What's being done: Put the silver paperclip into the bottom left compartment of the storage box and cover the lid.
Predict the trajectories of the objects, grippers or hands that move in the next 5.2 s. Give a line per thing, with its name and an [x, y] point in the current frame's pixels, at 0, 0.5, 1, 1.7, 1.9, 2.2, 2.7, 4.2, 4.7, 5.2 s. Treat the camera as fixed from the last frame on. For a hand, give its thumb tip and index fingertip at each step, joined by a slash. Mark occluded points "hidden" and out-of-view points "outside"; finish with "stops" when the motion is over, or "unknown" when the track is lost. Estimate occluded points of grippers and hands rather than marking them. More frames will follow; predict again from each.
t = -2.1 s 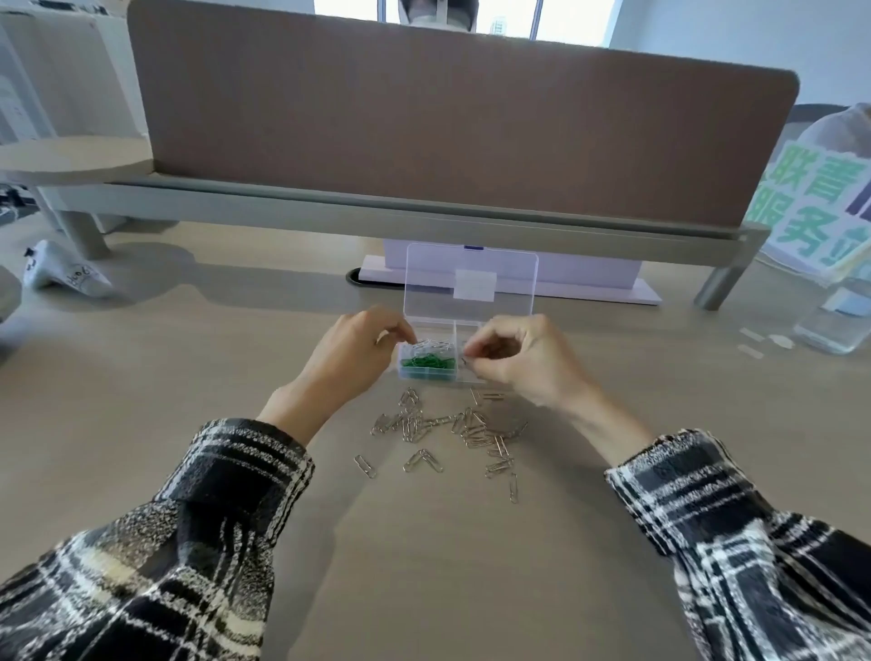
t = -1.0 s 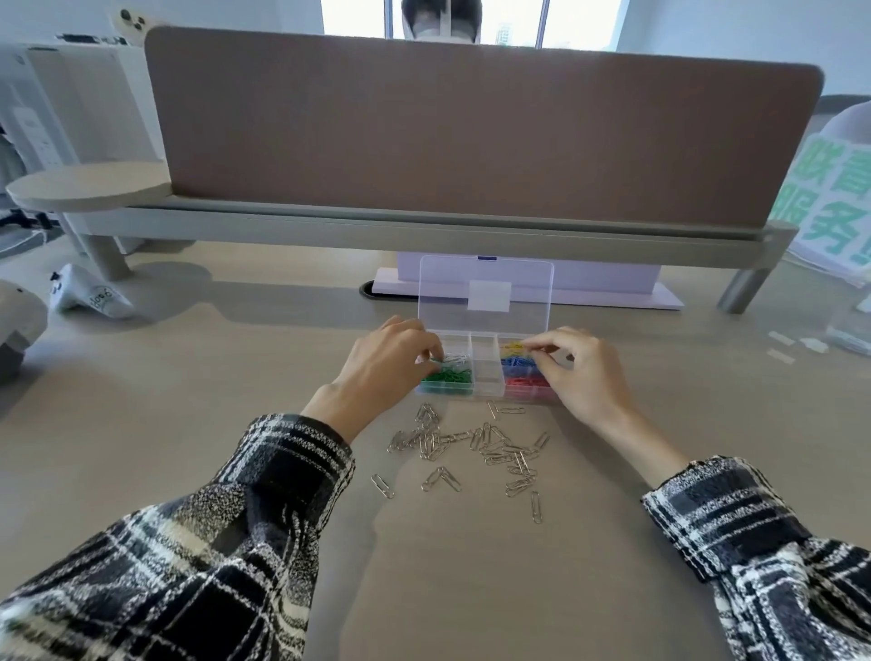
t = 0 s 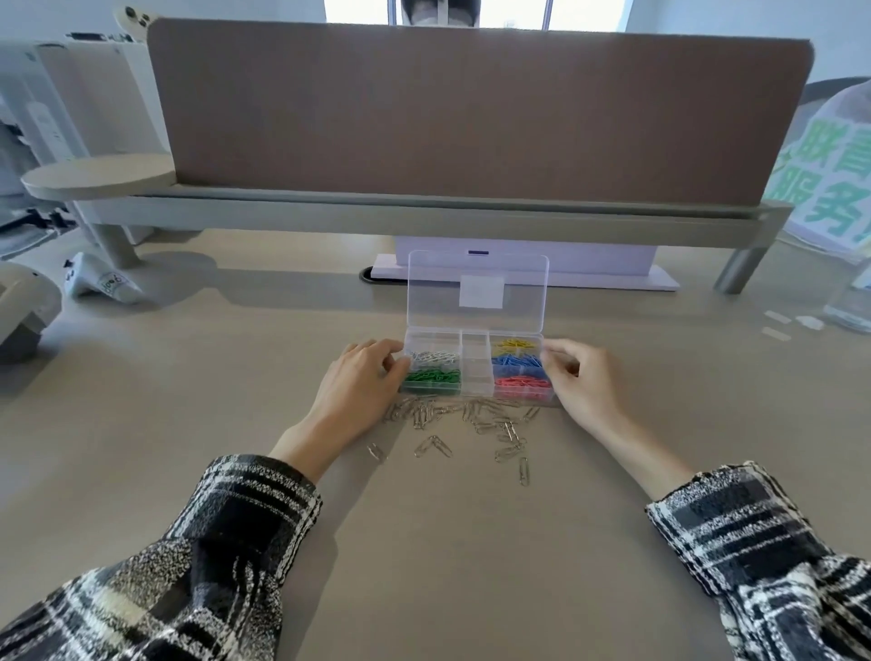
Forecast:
left hand: [403, 351]/[401, 339] [381, 347]/[391, 355] [416, 417]/[430, 411] [422, 433]/[432, 400] [434, 441]/[443, 404] [430, 439]/[429, 403] [451, 465]/[448, 414] [449, 421]/[444, 402] [501, 472]/[448, 397] [485, 460]/[452, 391]
right hand: [543, 353]/[537, 343] [547, 350]/[542, 350] [486, 413]/[492, 424] [487, 446]/[480, 409] [485, 451]/[476, 420] [501, 437]/[487, 409] [483, 423]/[471, 403] [476, 405]/[477, 414] [515, 388]/[508, 395] [524, 394]/[516, 407]

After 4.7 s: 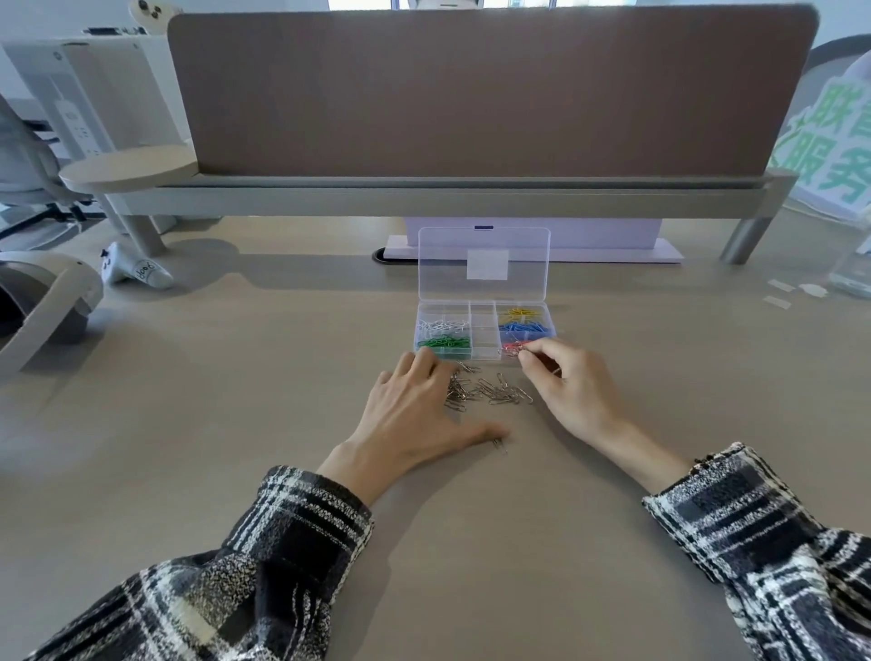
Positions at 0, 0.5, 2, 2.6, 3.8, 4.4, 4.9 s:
left hand: [509, 425]/[461, 363] [495, 416]/[464, 358] [474, 377]/[478, 371] [442, 289]/[441, 288] [429, 314]/[435, 316] [450, 401]/[451, 367] [442, 393]/[443, 376]
right hand: [522, 353]/[515, 360] [530, 358]/[523, 370] [528, 358]/[525, 371] [510, 300]/[502, 311] [467, 293]/[461, 291] [489, 395]/[482, 368] [503, 386]/[491, 370]

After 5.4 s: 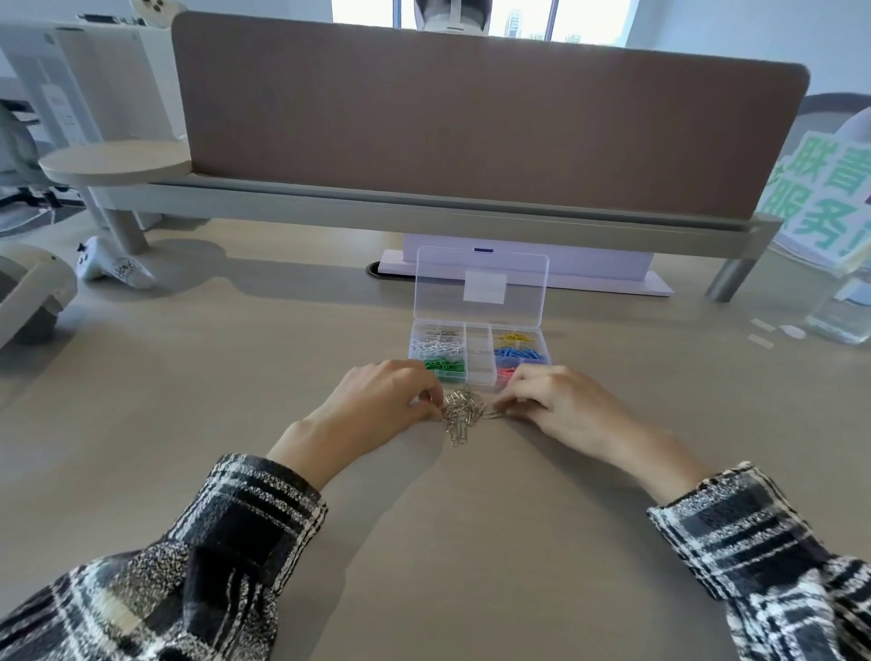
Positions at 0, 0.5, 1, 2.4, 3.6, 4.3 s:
left hand: [440, 405]/[440, 403] [461, 430]/[445, 401] [455, 423]/[449, 399] [455, 420]/[448, 391] [435, 336]/[426, 342] [432, 311]/[430, 320]
right hand: [505, 411]/[488, 406] [481, 416]/[470, 398] [461, 436]/[458, 406] [496, 395]/[492, 391] [501, 392]/[497, 389] [505, 379]/[502, 379]

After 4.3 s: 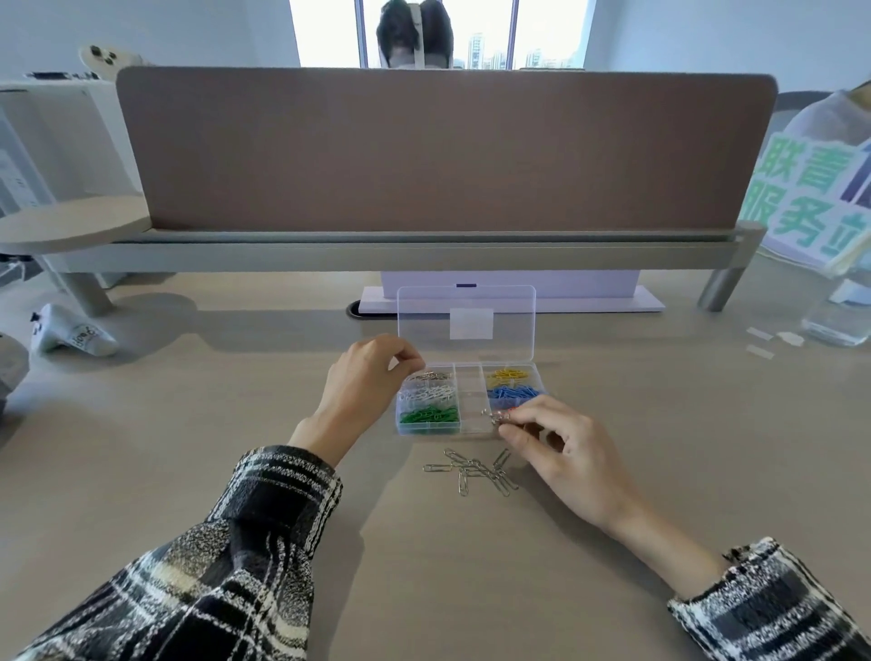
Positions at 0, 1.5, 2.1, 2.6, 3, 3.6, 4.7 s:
bunch of silver paperclips: [475, 469] [473, 469] [474, 476] [467, 474] [464, 473] [459, 472] [452, 472]
left hand: [417, 356]/[416, 365] [450, 454]/[467, 431] [451, 455]/[451, 459] [433, 453]/[435, 450] [444, 453]/[445, 449] [452, 458]/[447, 456] [447, 458]/[449, 455]
right hand: [502, 429]/[498, 430] [492, 487]/[488, 455] [496, 473]/[482, 464] [513, 463]/[502, 461] [495, 457]/[484, 444] [472, 473]/[469, 468] [463, 468]/[461, 466]

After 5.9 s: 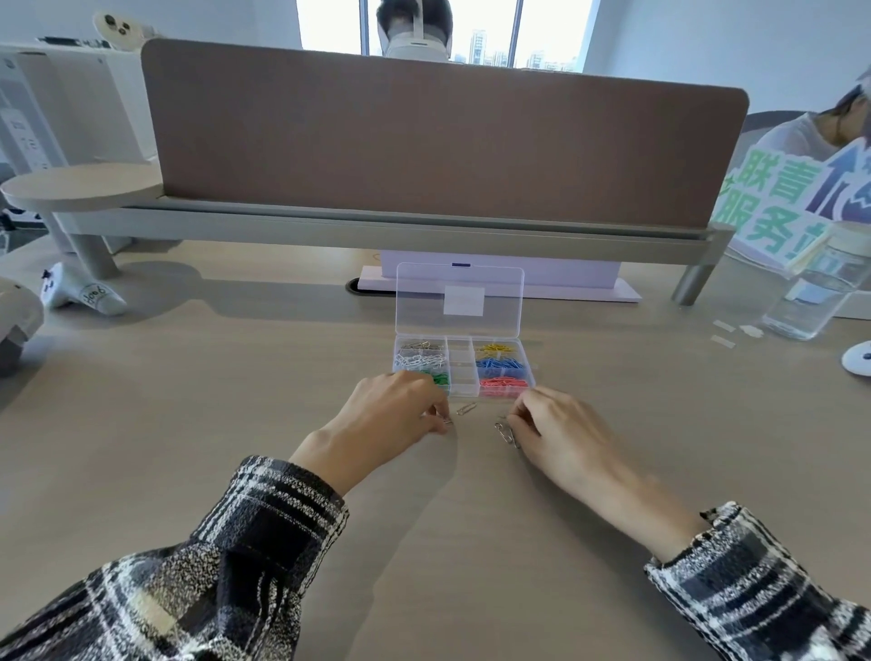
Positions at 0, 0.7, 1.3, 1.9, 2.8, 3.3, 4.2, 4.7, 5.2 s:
bunch of silver paperclips: [486, 421] [486, 416] [514, 425] [505, 430] [491, 426] [491, 426] [486, 423] [487, 425] [452, 348]
left hand: [450, 414]/[448, 407] [441, 405]/[439, 408] [461, 391]/[461, 392] [478, 398]/[479, 403] [442, 361]/[447, 365] [416, 328]/[412, 325] [486, 409]/[481, 408] [471, 437]/[455, 428] [430, 362]/[432, 359]
right hand: [514, 412]/[522, 426] [512, 425]/[521, 431] [528, 414]/[528, 417] [512, 430]/[529, 429] [496, 371]/[499, 376] [430, 331]/[424, 323] [492, 429]/[495, 424] [496, 423]/[508, 430] [471, 348]/[465, 349]

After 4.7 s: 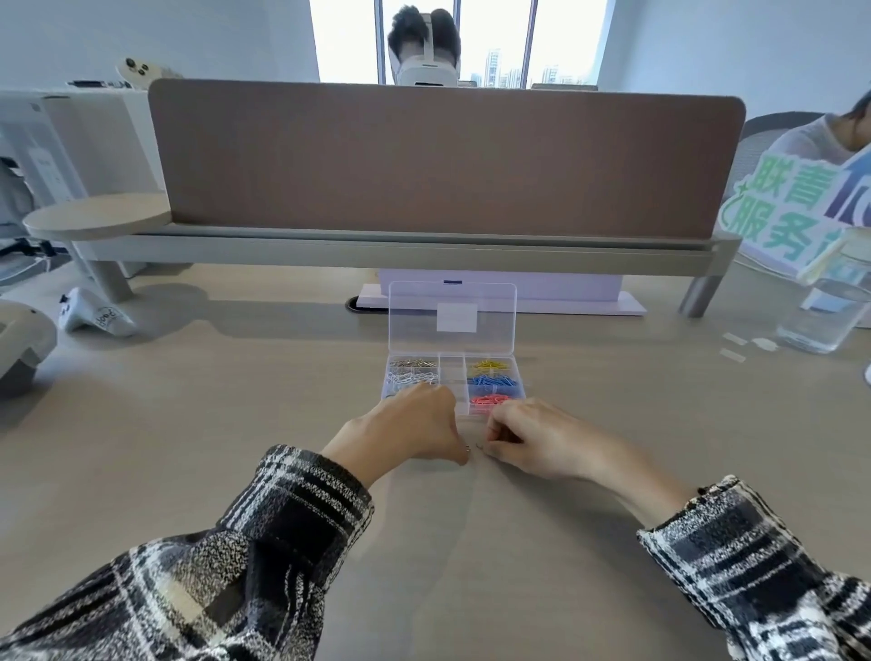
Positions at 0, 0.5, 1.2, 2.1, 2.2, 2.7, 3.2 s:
clear plastic storage box with hinged lid: [452, 360] [452, 360] [453, 366] [446, 392] stops
bunch of silver paperclips: [478, 444] [442, 366] [413, 364] hidden hidden hidden hidden
left hand: [459, 457]/[444, 448] [418, 380]/[420, 378] [385, 329]/[374, 295] [397, 378]/[412, 366] [403, 387]/[417, 369] [400, 396]/[436, 383] [397, 394]/[436, 377]
right hand: [485, 443]/[498, 450] [460, 366]/[453, 367] [503, 316]/[506, 294] [462, 414]/[460, 383] [456, 418]/[451, 390] [468, 416]/[463, 397] [466, 415]/[459, 396]

